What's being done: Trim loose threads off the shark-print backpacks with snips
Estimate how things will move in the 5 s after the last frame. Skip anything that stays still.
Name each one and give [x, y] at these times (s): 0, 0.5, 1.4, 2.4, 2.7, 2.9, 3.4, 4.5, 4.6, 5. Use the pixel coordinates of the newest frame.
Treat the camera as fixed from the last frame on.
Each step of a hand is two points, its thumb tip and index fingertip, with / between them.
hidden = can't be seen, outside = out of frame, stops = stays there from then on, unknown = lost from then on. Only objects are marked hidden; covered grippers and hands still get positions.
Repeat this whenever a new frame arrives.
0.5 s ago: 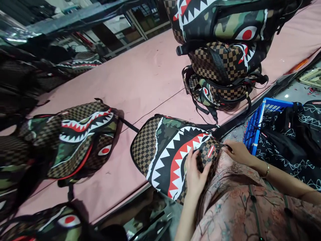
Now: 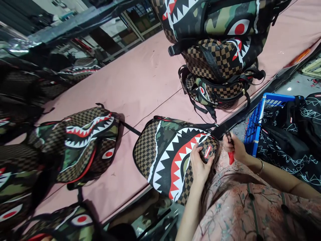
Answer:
checkered shark-print backpack: [175, 158] [177, 156] [177, 157] [174, 158] [173, 158] [173, 157] [173, 157] [168, 161] [167, 161] [165, 165]
red-handled thread snips: [230, 149] [228, 152] [223, 152] [222, 147] [225, 140] [223, 137] [219, 137] [215, 148] [217, 153] [216, 162]
left hand: [212, 157]/[203, 147] [207, 143]/[207, 145] [207, 141]/[207, 144] [206, 140]/[206, 143] [195, 152]/[193, 146] [204, 163]/[203, 157] [203, 162]/[203, 160] stops
right hand: [229, 130]/[225, 141] [223, 153]/[223, 149] [219, 152]/[218, 151] [216, 148]/[218, 148] [221, 144]/[220, 141] [218, 142]/[217, 139] [215, 143]/[215, 141] [211, 153]/[211, 152] [214, 156]/[214, 153] [211, 165]/[212, 161]

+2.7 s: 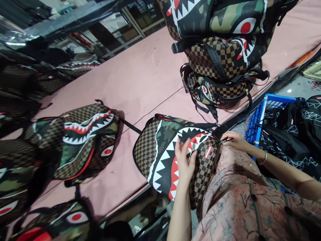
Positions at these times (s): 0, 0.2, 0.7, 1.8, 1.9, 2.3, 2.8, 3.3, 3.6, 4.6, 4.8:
checkered shark-print backpack: [176, 157] [176, 156] [176, 156] [172, 158] [172, 158] [171, 161] [169, 161] [173, 160] stops
red-handled thread snips: [227, 140] [225, 136] [221, 136] [217, 148] [218, 153] [217, 162] [219, 154] [229, 134] [227, 133] [214, 130] [213, 132]
left hand: [196, 152]/[195, 145] [206, 162]/[205, 157] [204, 162]/[205, 159] [202, 161]/[203, 160] [202, 161]/[203, 160] [203, 163]/[204, 161] [207, 173]/[209, 171] [202, 174]/[202, 169] [200, 172]/[200, 169] [196, 172]/[196, 170] [196, 172]/[196, 170]
right hand: [223, 143]/[222, 140] [220, 142]/[219, 138] [217, 142]/[216, 141] [213, 152]/[213, 151] [216, 155]/[216, 153] [213, 164]/[213, 160] [213, 157]/[213, 154] [217, 141]/[217, 137] [215, 142]/[214, 139] [215, 140]/[213, 137] [213, 142]/[212, 139]

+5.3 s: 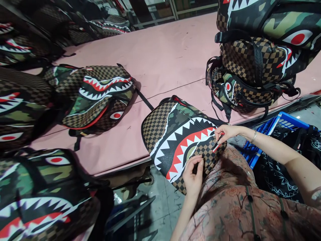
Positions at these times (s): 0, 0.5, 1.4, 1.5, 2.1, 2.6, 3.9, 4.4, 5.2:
checkered shark-print backpack: [183, 141] [182, 143] [181, 146] [182, 145] [183, 149] [184, 143] [185, 146] [186, 140] [187, 130]
red-handled thread snips: [222, 135] [223, 135] [228, 135] [231, 138] [212, 118] [187, 107] hidden hidden [221, 171]
left hand: [201, 163]/[202, 161] [202, 162]/[203, 161] [208, 154]/[207, 148] [213, 151]/[213, 149] [196, 138]/[197, 142] [173, 109]/[174, 110] [164, 176]/[154, 172] unknown
right hand: [219, 146]/[218, 142] [220, 146]/[219, 143] [219, 140]/[219, 138] [224, 130]/[222, 130] [209, 120]/[209, 117] [186, 108]/[185, 107] unknown

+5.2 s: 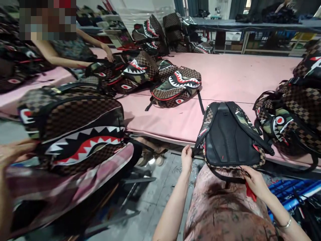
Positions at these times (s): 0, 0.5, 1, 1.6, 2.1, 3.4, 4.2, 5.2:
checkered shark-print backpack: [231, 137] [233, 141] [236, 141] [237, 141] [237, 141] [231, 142] stops
red-handled thread snips: [250, 189] [243, 167] [225, 160] [224, 161] [222, 162] [218, 154] [211, 155] [209, 176]
left hand: [192, 148]/[192, 146] [206, 158]/[205, 148] [216, 168]/[209, 155] [216, 168]/[211, 156] [217, 169]/[213, 157] [204, 160]/[205, 158] [207, 160]/[208, 157] [200, 171]/[202, 165]
right hand: [245, 174]/[238, 168] [241, 167]/[238, 162] [228, 161]/[224, 157] [226, 162]/[223, 159] [222, 161]/[220, 160] [220, 155]/[217, 152] [212, 157]/[209, 155] [201, 168]/[204, 170]

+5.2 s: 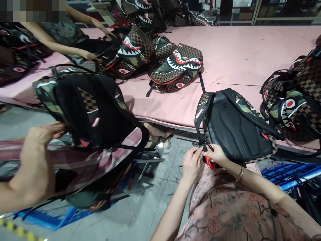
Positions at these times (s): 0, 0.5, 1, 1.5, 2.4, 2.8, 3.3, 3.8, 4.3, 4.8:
red-handled thread snips: [210, 160] [213, 161] [219, 161] [224, 162] [232, 160] [229, 152] [229, 151] [232, 150] [227, 151] [224, 153]
left hand: [201, 155]/[202, 149] [205, 150]/[206, 149] [211, 150]/[209, 153] [219, 150]/[218, 147] [219, 151]/[218, 147] [211, 145]/[217, 148] [212, 145]/[217, 148] [214, 145]/[215, 149] [218, 144]/[209, 152] [217, 144]/[209, 151]
right hand: [201, 152]/[205, 154] [208, 153]/[208, 153] [212, 152]/[212, 151] [228, 148]/[220, 147] [229, 149]/[226, 150] [227, 153]/[225, 148] [227, 151]/[225, 148] [227, 146]/[227, 142] [221, 143]/[220, 143] [222, 141]/[221, 145]

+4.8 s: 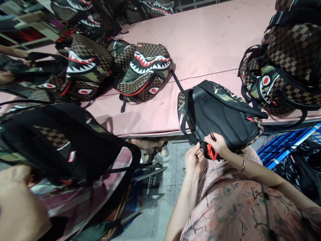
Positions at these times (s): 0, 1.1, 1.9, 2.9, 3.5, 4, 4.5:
checkered shark-print backpack: [219, 118] [220, 118] [219, 119] [217, 123] [216, 120] [221, 121] [223, 125]
red-handled thread snips: [212, 149] [214, 145] [215, 153] [198, 148] [198, 146] [213, 139] [228, 144]
left hand: [201, 143]/[195, 153] [201, 144]/[195, 154] [199, 148]/[197, 153] [193, 152]/[194, 153] [192, 145]/[186, 140] unknown
right hand: [206, 138]/[207, 142] [212, 147]/[209, 142] [210, 140]/[207, 142] [177, 143]/[186, 145] [184, 139]/[187, 135] [206, 127]/[204, 129] [224, 141]/[222, 138]

